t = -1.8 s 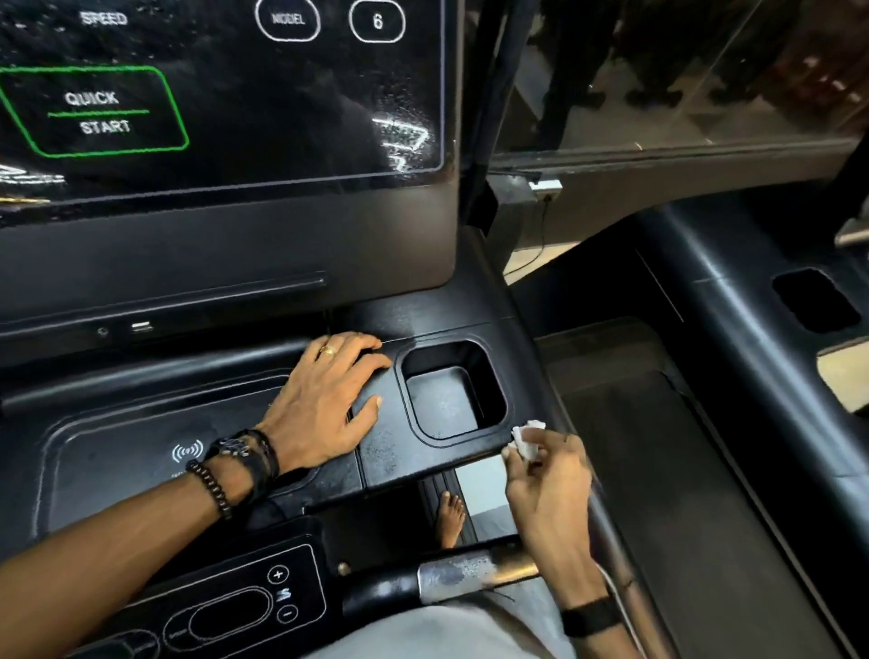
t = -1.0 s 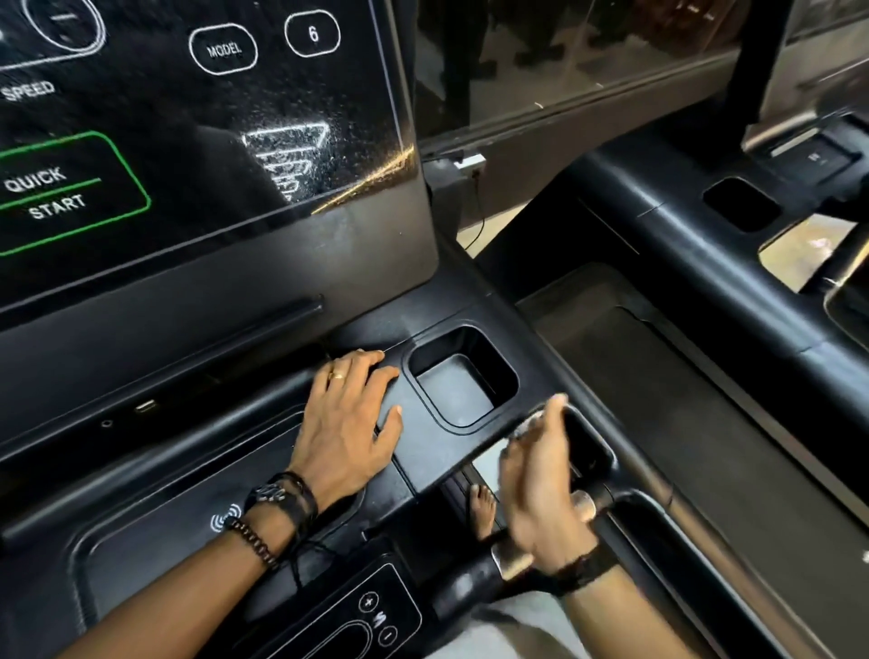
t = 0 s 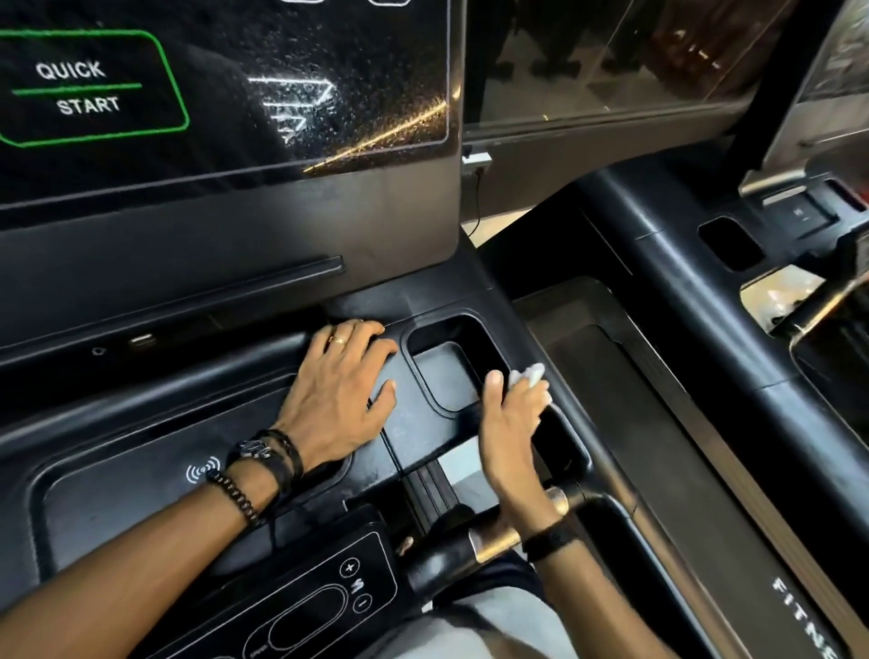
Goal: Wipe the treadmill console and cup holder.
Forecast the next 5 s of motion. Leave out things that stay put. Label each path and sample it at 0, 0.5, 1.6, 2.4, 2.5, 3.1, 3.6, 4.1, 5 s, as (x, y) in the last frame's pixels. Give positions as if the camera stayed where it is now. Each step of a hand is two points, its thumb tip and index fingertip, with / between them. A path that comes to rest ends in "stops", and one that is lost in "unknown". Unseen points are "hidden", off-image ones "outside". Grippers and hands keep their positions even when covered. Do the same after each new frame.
crumpled white wipe: (528, 379) (522, 370) (589, 433) (568, 499) (568, 502) (540, 510) (575, 500) (595, 507) (489, 530)
left hand: (389, 384)/(384, 354) (388, 384)/(383, 355) (400, 401)/(405, 380) (424, 394)/(422, 400) (425, 394)/(422, 401) (435, 394)/(421, 398) stops
right hand: (492, 370)/(535, 359) (485, 370)/(521, 353) (596, 440)/(603, 445) (569, 534)/(559, 478) (557, 532)/(546, 477) (521, 540)/(505, 502) (533, 504)/(570, 484) (576, 497)/(605, 482) (528, 529)/(483, 510)

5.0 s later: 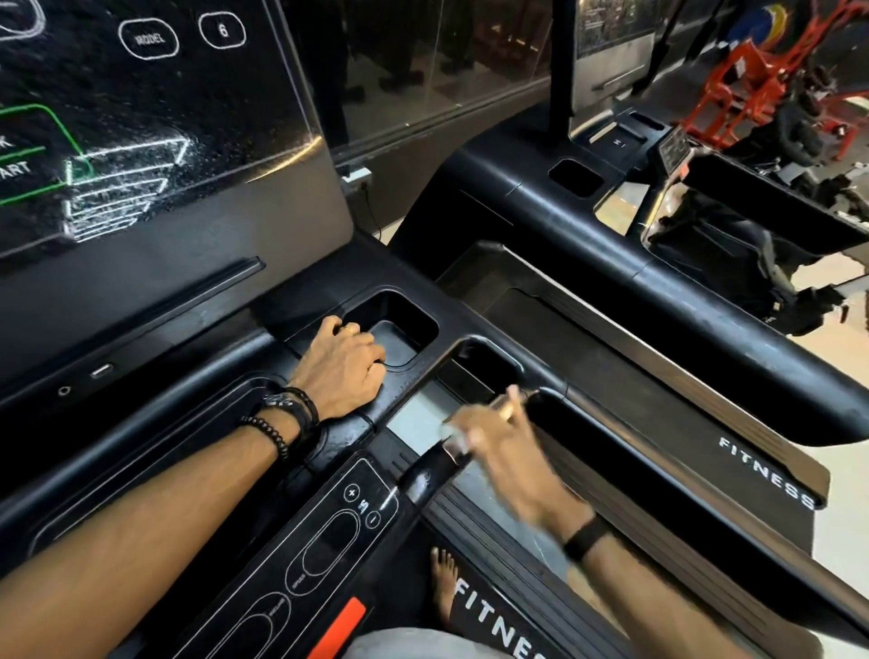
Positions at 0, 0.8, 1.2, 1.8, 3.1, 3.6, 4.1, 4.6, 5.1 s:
crumpled white wipe: (455, 436) (511, 390) (507, 402) (505, 424) (419, 453) (448, 422) (400, 429) (348, 472) (308, 536)
left hand: (378, 358)/(369, 369) (380, 355)/(373, 369) (381, 357)/(373, 370) (381, 359)/(373, 372) (374, 363)/(376, 368) (342, 393)/(352, 358) (340, 393)/(348, 362) (315, 416)/(329, 374) (239, 474)/(248, 422)
right hand: (479, 414)/(449, 430) (491, 409)/(509, 383) (509, 393)/(493, 401) (519, 404)/(515, 398) (429, 443)/(418, 456) (451, 425)/(436, 422) (418, 409)/(399, 405) (310, 580)/(336, 478) (305, 652)/(307, 526)

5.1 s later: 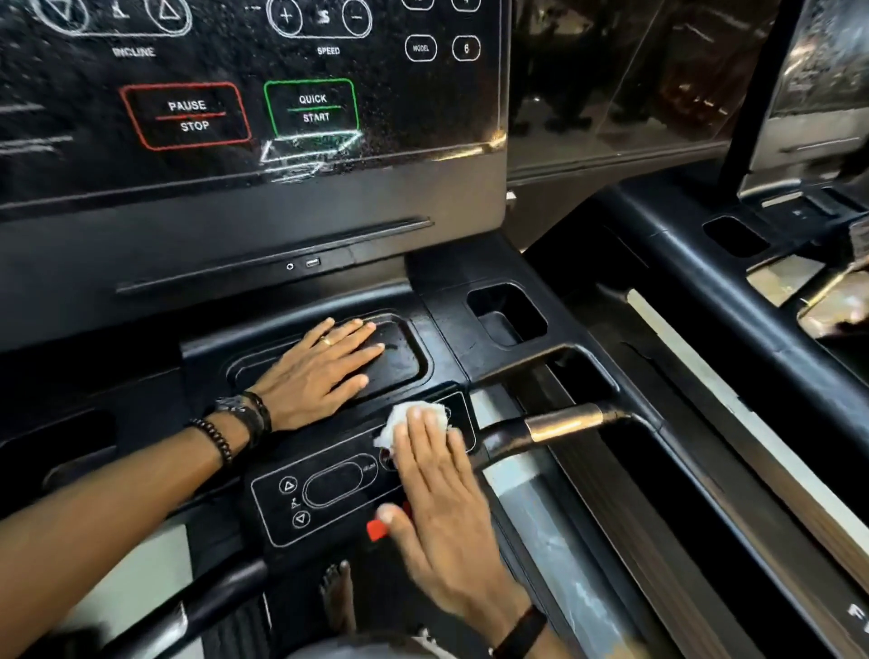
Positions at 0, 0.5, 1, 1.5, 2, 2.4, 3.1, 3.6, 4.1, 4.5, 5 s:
crumpled white wipe: (410, 423) (409, 411) (401, 419) (276, 524) (284, 548) (262, 498) (454, 418) (296, 542) (460, 475) (479, 456) (292, 489)
left hand: (365, 375)/(378, 344) (280, 419)/(281, 375) (263, 414)/(265, 381) (265, 416)/(264, 381) stops
right hand: (387, 497)/(409, 418) (392, 467)/(414, 396) (384, 471)/(400, 406) (227, 630)/(285, 518) outside/(280, 545) (223, 599)/(261, 494) (424, 470)/(461, 410) (262, 634)/(292, 532) (397, 524)/(457, 467) (423, 486)/(478, 440) (239, 589)/(289, 481)

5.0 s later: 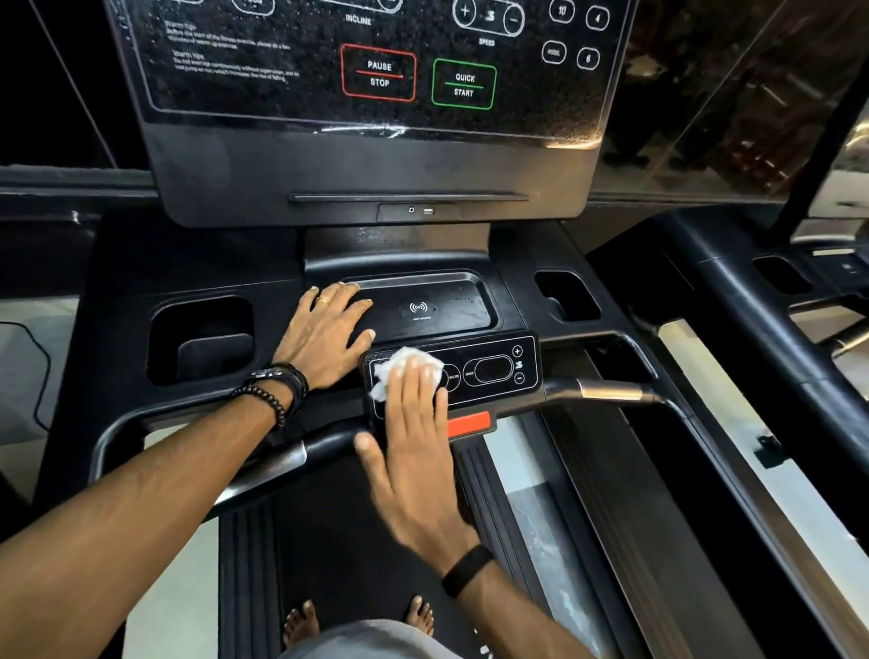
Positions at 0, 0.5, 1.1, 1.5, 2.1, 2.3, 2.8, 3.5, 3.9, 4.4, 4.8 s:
crumpled white wipe: (406, 370) (440, 356) (405, 366) (500, 367) (429, 390) (437, 358) (459, 351) (520, 334) (387, 349) (356, 413) (182, 496)
left hand: (371, 331)/(363, 306) (369, 330)/(361, 306) (370, 330)/(361, 307) (370, 330)/(361, 306) (369, 331)/(362, 306) (369, 329)/(362, 305) (367, 329)/(360, 307) (366, 330)/(361, 310) (336, 337)/(335, 311) (134, 461)/(121, 429) (69, 514)/(54, 494)
right hand: (360, 431)/(401, 365) (385, 413)/(430, 357) (364, 434)/(399, 369) (466, 401)/(503, 362) (409, 431)/(432, 379) (391, 407)/(428, 356) (428, 389)/(461, 342) (480, 357)/(509, 325) (363, 393)/(380, 341) (328, 498)/(347, 419) (152, 621)/(167, 506)

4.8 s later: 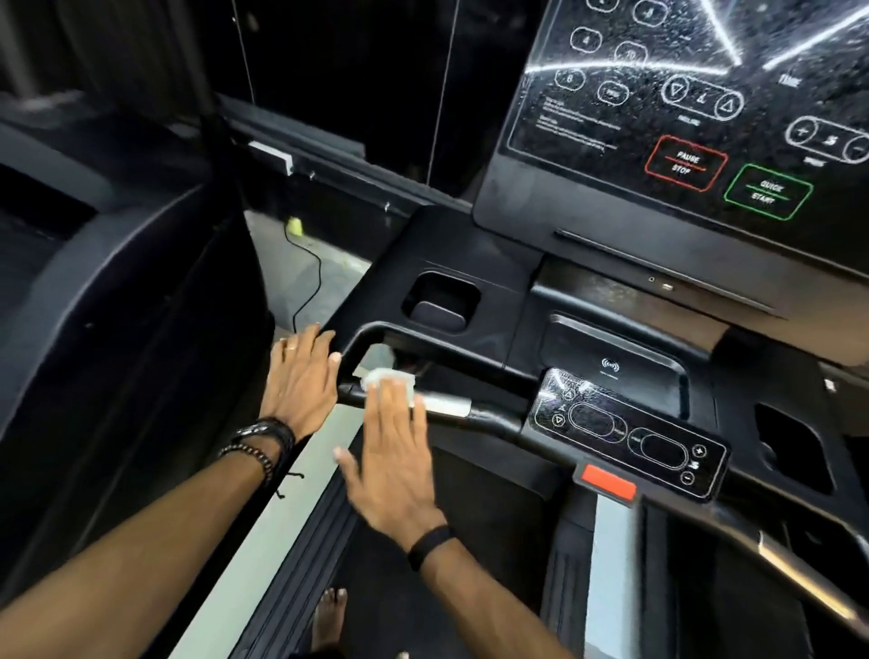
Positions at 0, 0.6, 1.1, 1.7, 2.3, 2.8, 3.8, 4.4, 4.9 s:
crumpled white wipe: (388, 383) (476, 402) (385, 384) (349, 373) (360, 381) (496, 430) (345, 369) (540, 415) (734, 392)
left hand: (333, 355)/(327, 342) (344, 356)/(331, 346) (330, 358)/(330, 341) (323, 356)/(330, 338) (324, 355)/(331, 338) (326, 357)/(332, 339) (326, 355)/(332, 338) (356, 382)/(382, 346) (509, 329)/(517, 308)
right hand: (336, 443)/(377, 384) (451, 430)/(481, 401) (372, 403)/(394, 379) (338, 393)/(361, 376) (322, 420)/(354, 375) (426, 435)/(489, 417) (318, 401)/(346, 368) (556, 463)/(532, 396) (744, 402)/(735, 385)

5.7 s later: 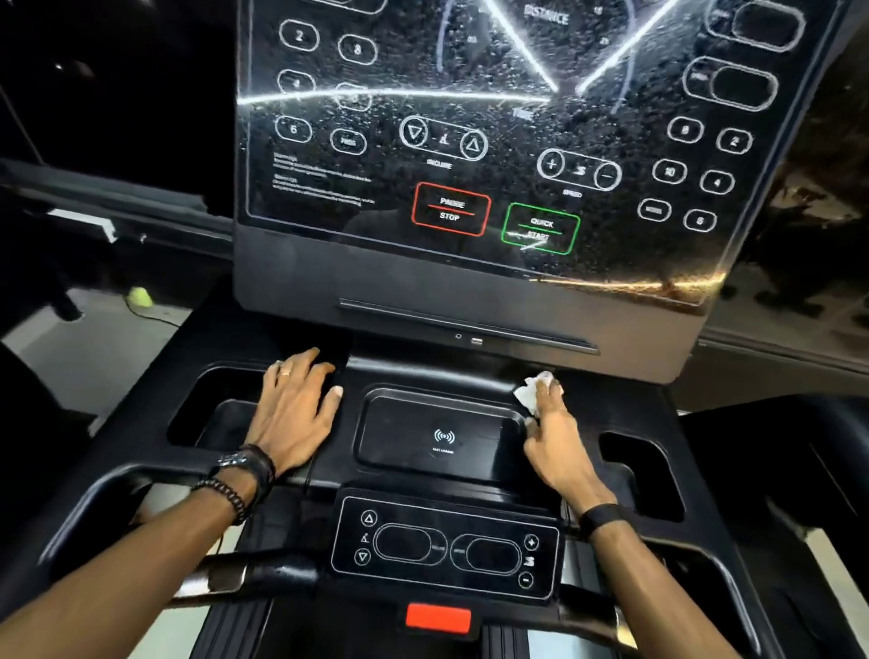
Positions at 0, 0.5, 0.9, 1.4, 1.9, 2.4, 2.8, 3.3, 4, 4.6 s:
crumpled white wipe: (535, 393) (459, 361) (358, 356) (511, 381) (538, 397) (355, 388) (354, 386) (333, 437) (451, 488) (568, 515)
left hand: (335, 389)/(324, 379) (324, 397)/(324, 380) (321, 405)/(323, 381) (323, 408)/(324, 383) (324, 405)/(324, 379) (313, 401)/(329, 376) (311, 404)/(327, 377) (312, 406)/(327, 374) (327, 405)/(325, 389) (329, 406)/(326, 390)
right hand: (531, 433)/(538, 379) (379, 399)/(432, 354) (336, 409)/(343, 361) (484, 417)/(498, 379) (479, 395)/(530, 387) (378, 390)/(358, 385) (378, 385)/(358, 391) (354, 417)/(334, 429) (476, 493)/(462, 495) (575, 521)/(564, 510)

